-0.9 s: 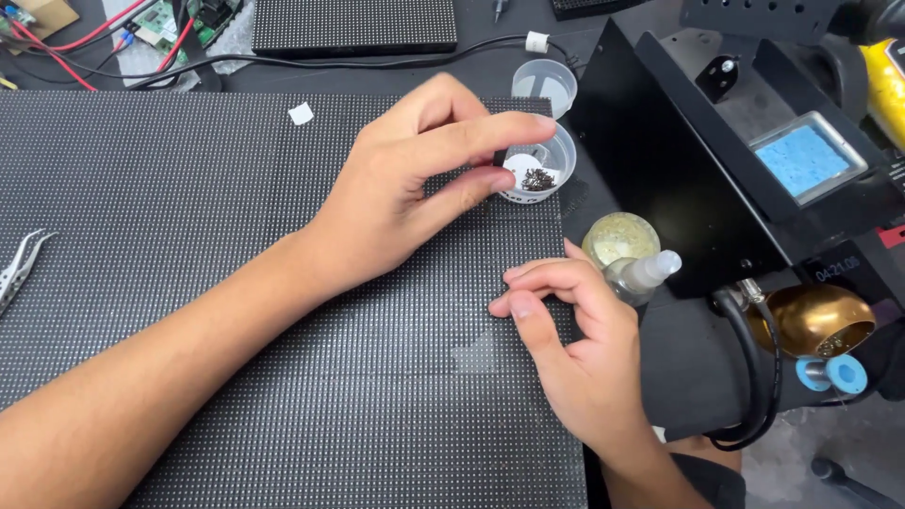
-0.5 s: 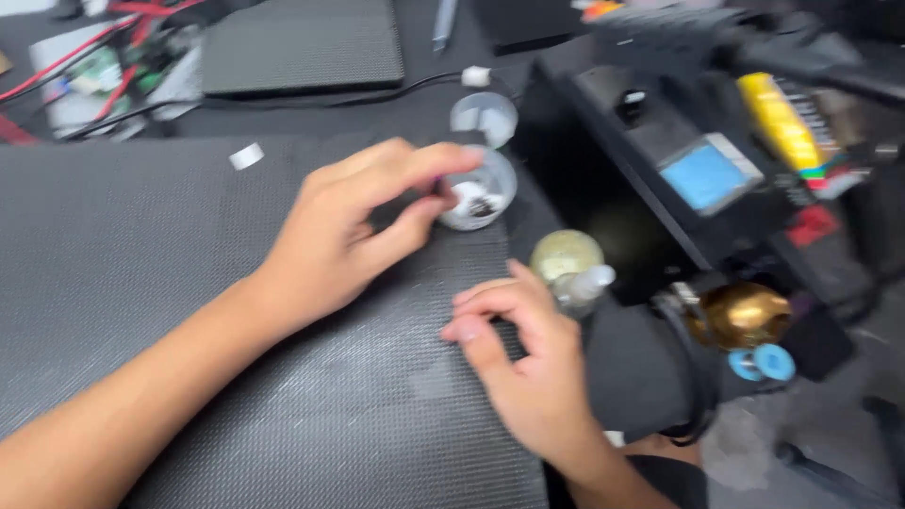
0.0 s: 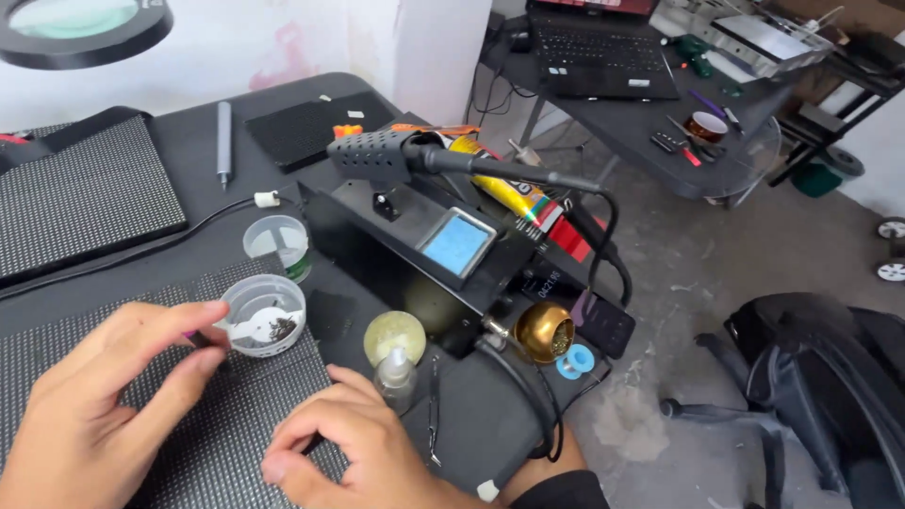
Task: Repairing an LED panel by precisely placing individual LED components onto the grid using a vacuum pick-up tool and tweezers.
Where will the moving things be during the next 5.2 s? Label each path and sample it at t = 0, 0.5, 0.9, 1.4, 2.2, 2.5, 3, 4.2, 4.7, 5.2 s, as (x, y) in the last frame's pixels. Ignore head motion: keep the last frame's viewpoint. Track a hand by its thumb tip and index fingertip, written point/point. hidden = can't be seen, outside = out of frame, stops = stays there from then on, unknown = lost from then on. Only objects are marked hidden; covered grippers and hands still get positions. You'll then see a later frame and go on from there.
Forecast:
black precision screwdriver with magenta cap: (198, 339) (201, 341) (203, 343) (202, 343) (214, 344) (197, 338) (197, 344) (217, 416) (255, 394) (248, 395)
left hand: (212, 364)/(227, 312) (218, 363)/(220, 307) (214, 362)/(228, 308) (217, 364)/(228, 311) (231, 370)/(241, 311) (218, 354)/(228, 301) (208, 360)/(224, 311) (244, 405)/(242, 357) outside outside
right hand: (272, 460)/(278, 457) (270, 460)/(280, 458) (270, 462)/(281, 461) (271, 461)/(280, 459) (276, 460)/(287, 458) (273, 448)/(273, 465) (267, 450)/(268, 470) (266, 450)/(268, 472) (273, 449)/(270, 482) (267, 449)/(263, 477)

